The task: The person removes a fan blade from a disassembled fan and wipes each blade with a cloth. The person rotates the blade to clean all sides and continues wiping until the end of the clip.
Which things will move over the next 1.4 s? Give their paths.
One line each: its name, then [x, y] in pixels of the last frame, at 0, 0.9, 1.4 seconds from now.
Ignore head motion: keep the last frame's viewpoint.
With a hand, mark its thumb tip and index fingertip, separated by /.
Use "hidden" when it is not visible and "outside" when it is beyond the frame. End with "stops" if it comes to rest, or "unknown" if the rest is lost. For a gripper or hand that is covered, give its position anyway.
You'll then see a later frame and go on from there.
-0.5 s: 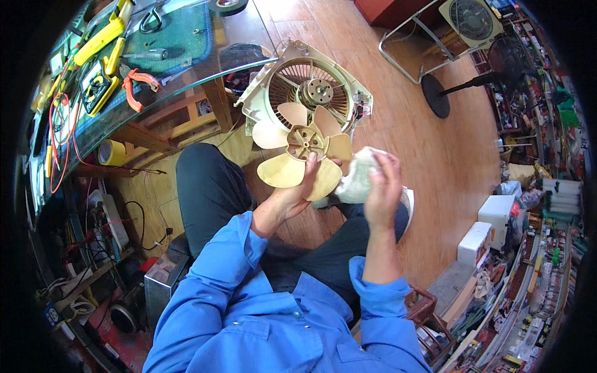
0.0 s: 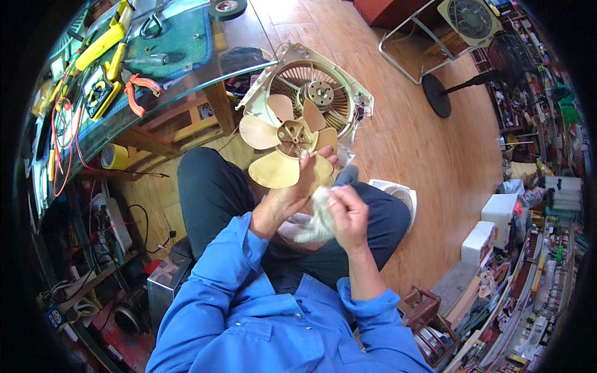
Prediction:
white cleaning cloth: [315, 219] [333, 161] [343, 176]
right hand: [323, 202]/[320, 194] [327, 159]/[331, 155] [348, 186]/[355, 156]

